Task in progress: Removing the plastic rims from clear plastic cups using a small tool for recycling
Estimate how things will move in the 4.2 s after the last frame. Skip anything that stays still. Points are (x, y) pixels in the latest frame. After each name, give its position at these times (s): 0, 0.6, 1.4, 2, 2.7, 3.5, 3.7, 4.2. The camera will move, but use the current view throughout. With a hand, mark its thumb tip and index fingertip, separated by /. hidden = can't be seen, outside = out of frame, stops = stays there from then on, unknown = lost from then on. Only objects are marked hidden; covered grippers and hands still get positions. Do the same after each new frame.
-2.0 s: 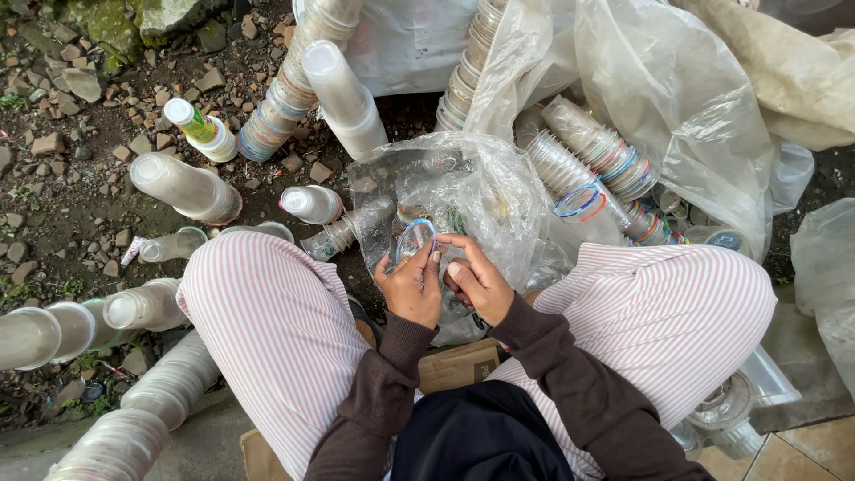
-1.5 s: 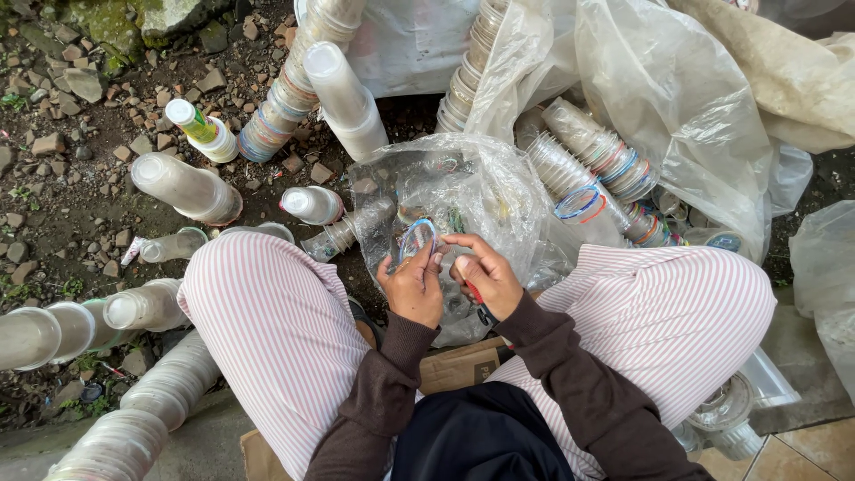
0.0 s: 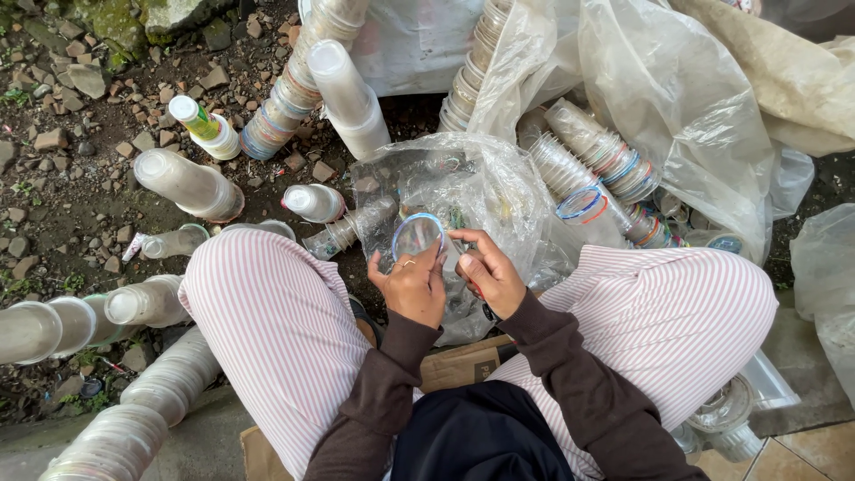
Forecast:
clear plastic cup with blue rim: (418, 242) (466, 232) (439, 243) (427, 244) stops
red and black utility knife: (474, 279) (508, 264) (490, 264) (463, 269) (479, 288) (479, 285) (479, 285) (467, 269)
left hand: (443, 255)/(439, 242) (460, 259)/(458, 244) (460, 269)/(464, 250) (420, 256)/(417, 233) (423, 260)/(412, 232) (426, 261)/(428, 239) (430, 265)/(431, 244) (445, 271)/(447, 252)
right hand: (467, 255)/(453, 237) (483, 240)/(496, 248) (466, 253)/(471, 257) (447, 271)/(448, 243) (448, 276)/(444, 233) (448, 277)/(438, 239) (450, 274)/(441, 236) (459, 257)/(446, 225)

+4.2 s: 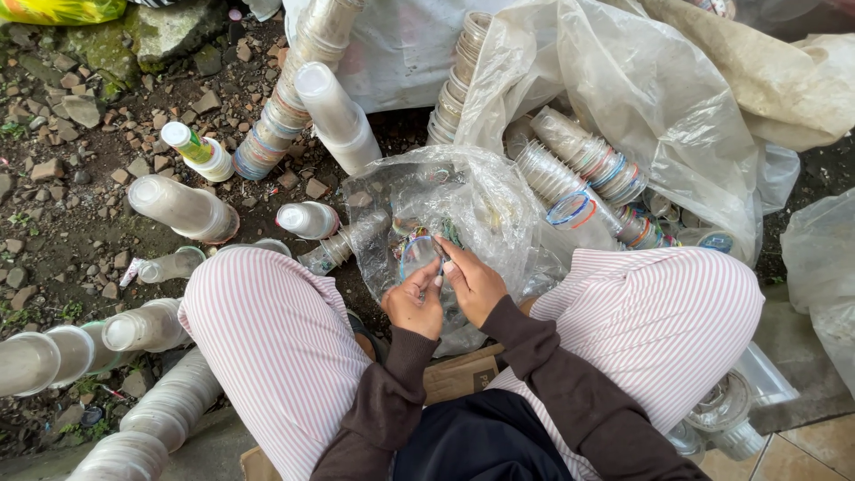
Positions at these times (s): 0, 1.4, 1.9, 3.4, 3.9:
clear plastic cup with blue rim: (419, 259) (414, 253) (411, 251) stops
left hand: (438, 281)/(439, 262) (427, 275)/(387, 237) (429, 273)/(435, 263) (418, 257)/(424, 265) (427, 263)/(429, 271)

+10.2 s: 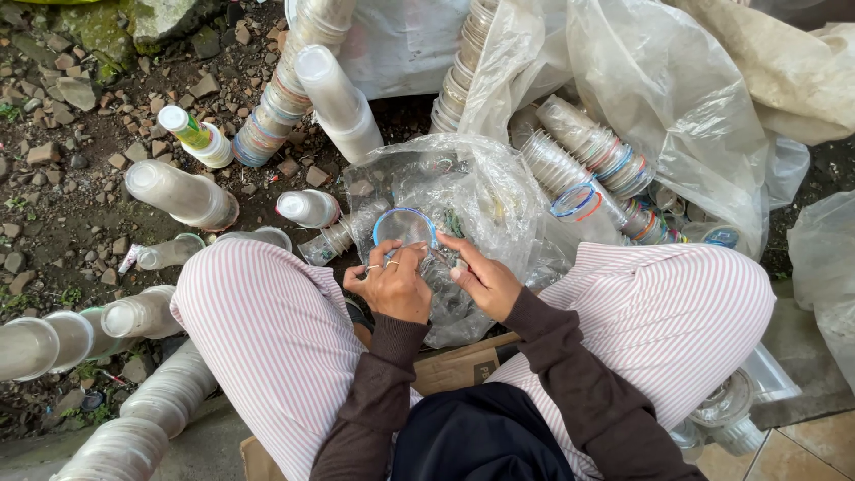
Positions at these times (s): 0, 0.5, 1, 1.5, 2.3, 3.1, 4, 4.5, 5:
clear plastic cup with blue rim: (403, 235) (406, 235) (407, 233) (409, 235) (416, 252) (403, 244) stops
left hand: (405, 260)/(426, 257) (407, 261)/(426, 258) (406, 257)/(427, 256) (406, 260)/(427, 260) (436, 254)/(431, 250) (422, 252)/(422, 255) stops
right hand: (447, 271)/(433, 233) (452, 264)/(432, 244) (467, 253)/(445, 235) (467, 253)/(445, 231) (455, 258)/(435, 233) (451, 259)/(435, 230) (447, 269)/(433, 243) stops

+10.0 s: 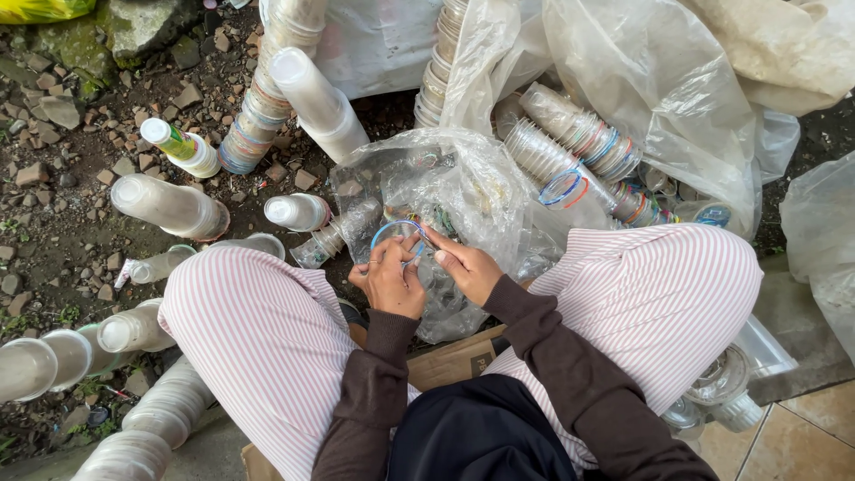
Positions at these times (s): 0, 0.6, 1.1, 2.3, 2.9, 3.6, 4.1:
left hand: (417, 259)/(413, 263) (425, 268)/(422, 273) (420, 264)/(419, 271) (415, 257)/(413, 241) (411, 262)/(413, 242) (408, 259)/(409, 261) (420, 260)/(421, 264)
right hand: (439, 256)/(423, 230) (441, 246)/(425, 221) (441, 248)/(423, 224) (441, 253)/(432, 234) (422, 278)/(419, 241) (424, 273)/(421, 241) (426, 260)/(426, 246)

